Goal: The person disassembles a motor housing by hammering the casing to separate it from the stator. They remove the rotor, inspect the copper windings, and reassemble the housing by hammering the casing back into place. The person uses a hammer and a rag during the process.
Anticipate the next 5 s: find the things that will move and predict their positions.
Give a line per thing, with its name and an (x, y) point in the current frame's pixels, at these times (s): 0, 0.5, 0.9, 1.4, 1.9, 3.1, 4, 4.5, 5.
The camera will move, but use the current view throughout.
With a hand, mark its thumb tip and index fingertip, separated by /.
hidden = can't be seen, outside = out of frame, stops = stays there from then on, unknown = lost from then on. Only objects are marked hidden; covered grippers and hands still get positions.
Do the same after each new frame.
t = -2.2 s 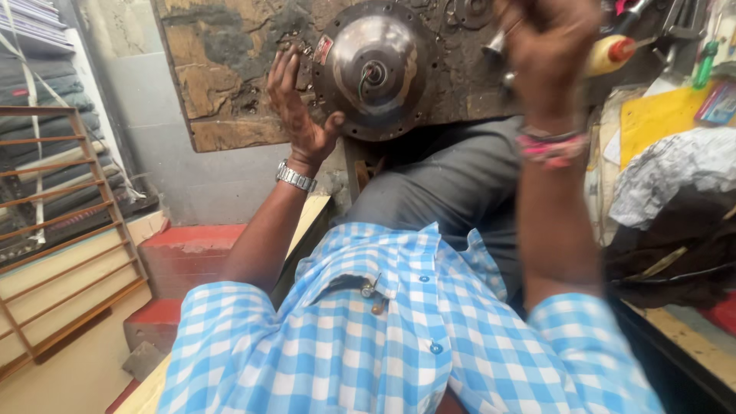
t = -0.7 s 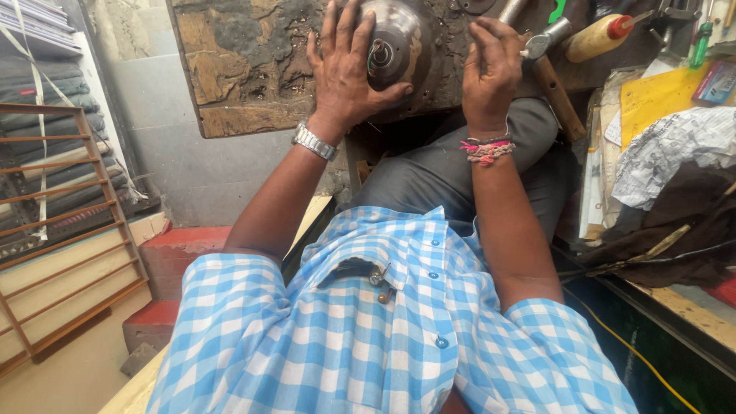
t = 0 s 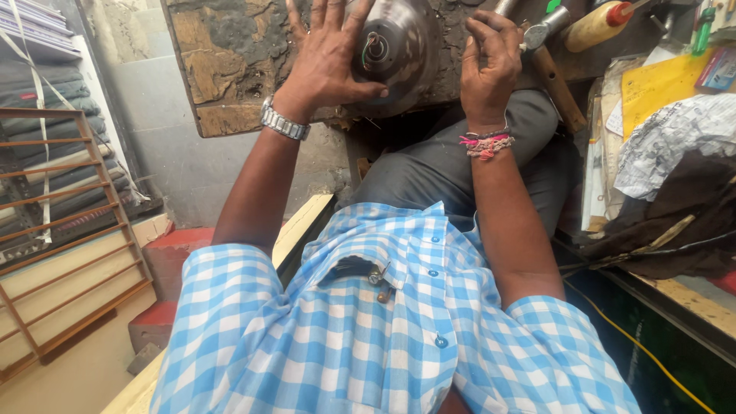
left hand: (383, 97)/outside (362, 88)/outside (388, 94)/outside (350, 77)/outside (394, 97)/(372, 1) (405, 95)/(373, 12) (382, 111)/(366, 100) (358, 86)/(342, 81) (344, 68)/(330, 65)
right hand: (469, 36)/(466, 22) (470, 37)/(469, 23) (467, 38)/(465, 26) (467, 38)/(466, 25) (457, 48)/(462, 29) (483, 38)/(486, 29) stops

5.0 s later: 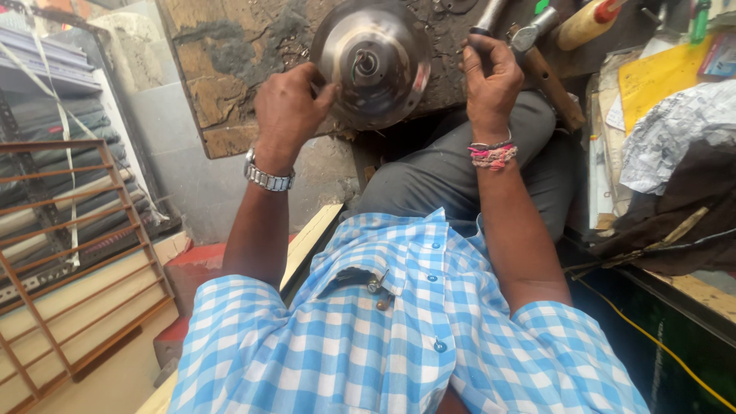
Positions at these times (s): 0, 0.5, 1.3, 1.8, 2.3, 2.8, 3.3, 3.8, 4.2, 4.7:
fan motor body with copper-wound stator: (369, 64) (371, 64) (367, 62) (372, 68) (358, 78) (343, 76) (345, 57) (350, 46) (340, 43) (355, 50)
round dark metal motor cover: hidden hidden hidden hidden (375, 78) (352, 71) (358, 50) (360, 39) (347, 36) (364, 44)
ball-peen hammer with wooden handle: (544, 71) (544, 71) (544, 71) (544, 71) (544, 71) (530, 72) (456, 98) (410, 88) (622, 104) (390, 98)
left hand: (334, 87)/(321, 84) (330, 73)/(316, 69) (388, 57)/(349, 7) (386, 51)/(361, 8) (358, 66)/(394, 39) (344, 55)/(396, 23) (351, 33)/(404, 2) (357, 35)/(412, 6) (340, 21)/outside (369, 38)/(416, 10)
right hand: (466, 47)/(470, 38) outside (422, 74)/(418, 79) (422, 93)/(421, 81) (437, 109)/(443, 75) (527, 97)/(547, 81) (458, 147)/(479, 106) (416, 129)/(434, 79) (511, 160)/(567, 91) (401, 123)/(414, 88)

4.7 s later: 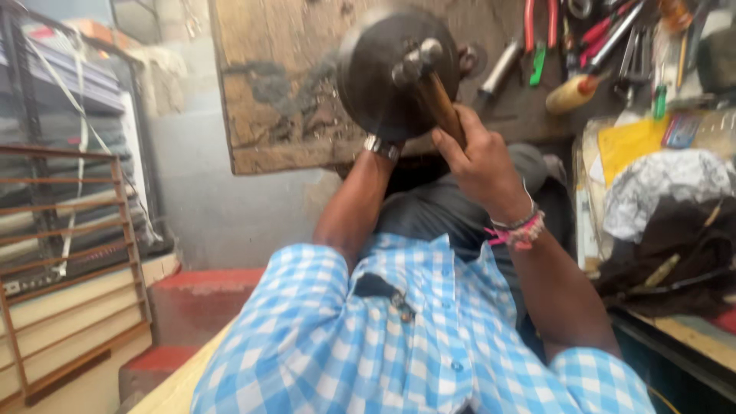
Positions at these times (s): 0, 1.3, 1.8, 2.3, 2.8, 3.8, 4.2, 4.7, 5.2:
fan motor body with copper-wound stator: (391, 75) (386, 76) (389, 66) (389, 73) (385, 72) (405, 75) (412, 67) (412, 71) (403, 73)
round dark metal motor cover: (399, 71) (393, 72) (399, 65) (402, 69) (399, 68) (448, 55) (453, 36) (452, 53) (497, 41)
ball-peen hammer with wooden handle: (437, 101) (442, 101) (453, 79) (668, 67) (508, 127) (525, 126) stops
left hand: (405, 66)/(445, 49) (384, 49)/(442, 31) (376, 54)/(438, 33) (391, 53)/(447, 41) (376, 53)/(442, 46) (411, 59)/(431, 49) (404, 59)/(432, 53) (405, 60)/(432, 56) (403, 72)/(424, 58)
right hand: (436, 129)/(448, 103) (442, 125)/(458, 93) (457, 115)/(471, 103) (602, 112)/(628, 79) (508, 158)/(523, 122) (444, 105)/(472, 60) (457, 82)/(476, 34) (445, 90)/(483, 48) (506, 47)/(530, 33)

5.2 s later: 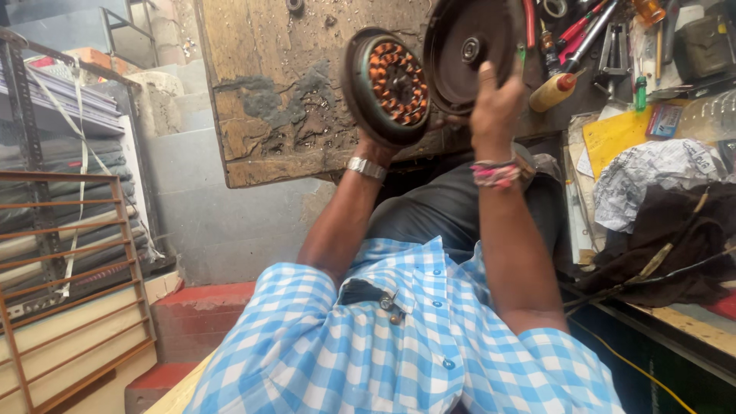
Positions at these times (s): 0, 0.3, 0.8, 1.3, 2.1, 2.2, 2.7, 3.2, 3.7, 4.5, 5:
fan motor body with copper-wound stator: (389, 85) (368, 96) (366, 92) (381, 83) (354, 83) (350, 82) (355, 90) (390, 95) (379, 94) (373, 102) (373, 79)
round dark metal motor cover: (471, 51) (491, 24) (466, 32) stops
ball-peen hammer with wooden handle: (520, 159) (520, 159) (520, 159) (520, 159) (520, 159) (520, 159) (520, 159) (520, 159) (484, 124) (456, 60) (454, 129)
left hand: (387, 84)/(408, 70) (350, 86)/(397, 79) (342, 87)/(387, 90) (352, 81)/(380, 109) (334, 44)/(334, 30) (332, 40)/(333, 33) (352, 69)/(338, 49) (388, 105)/(392, 74) (386, 78)/(371, 64) (379, 74)/(359, 67) (349, 39)/(343, 27)
right hand: (485, 56)/(508, 41) (529, 17)/(498, 23) (433, 96)/(475, 53) (379, 121)/(387, 90) (400, 137)/(399, 123) (399, 136)/(398, 124) (404, 122)/(412, 102) (409, 100)/(411, 66) (473, 144)/(489, 123) (437, 66)/(426, 68) (442, 145)/(437, 137)

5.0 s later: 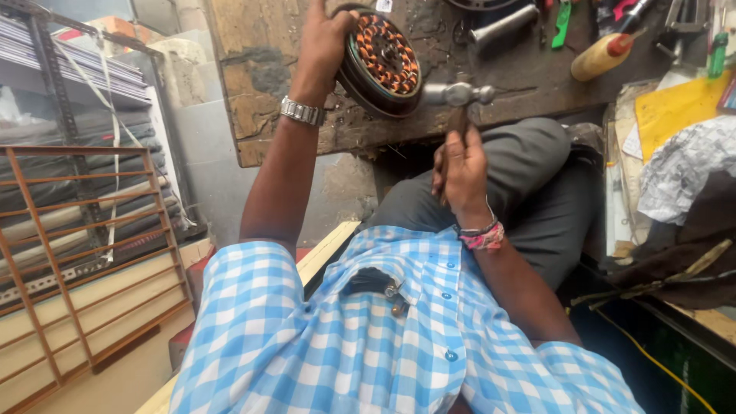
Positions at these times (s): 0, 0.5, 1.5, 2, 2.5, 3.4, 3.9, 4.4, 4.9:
fan motor body with copper-wound stator: (379, 60) (382, 60) (377, 71) (396, 65) (395, 67) (394, 72) (392, 69) (402, 73) (405, 74)
ball-peen hammer with wooden handle: (458, 121) (460, 126) (475, 118) (522, 114) stops
left hand: (352, 16)/(345, 3) (354, 22)/(348, 21) (357, 23)/(355, 21) (372, 11)/(368, 11) (370, 95)/(371, 82) (368, 98)/(373, 98) (349, 78)/(360, 90) (399, 45)/outside (400, 52)/outside
right hand: (453, 132)/(449, 122) (445, 141)/(449, 125) (469, 133)/(483, 106) (395, 145)/(434, 86) (412, 125)/(440, 81) (425, 116)/(448, 78) (420, 115)/(444, 78) (435, 94)/(442, 71) (413, 71)/(410, 62)

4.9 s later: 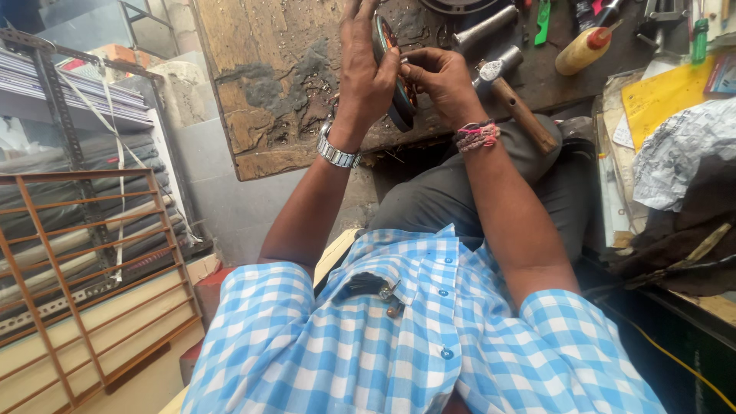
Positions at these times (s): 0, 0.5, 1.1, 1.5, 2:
right hand: (403, 68)/(400, 59) (410, 59)/(408, 55) (407, 54)/(403, 55) (412, 49)/(409, 52) (414, 63)/(414, 46)

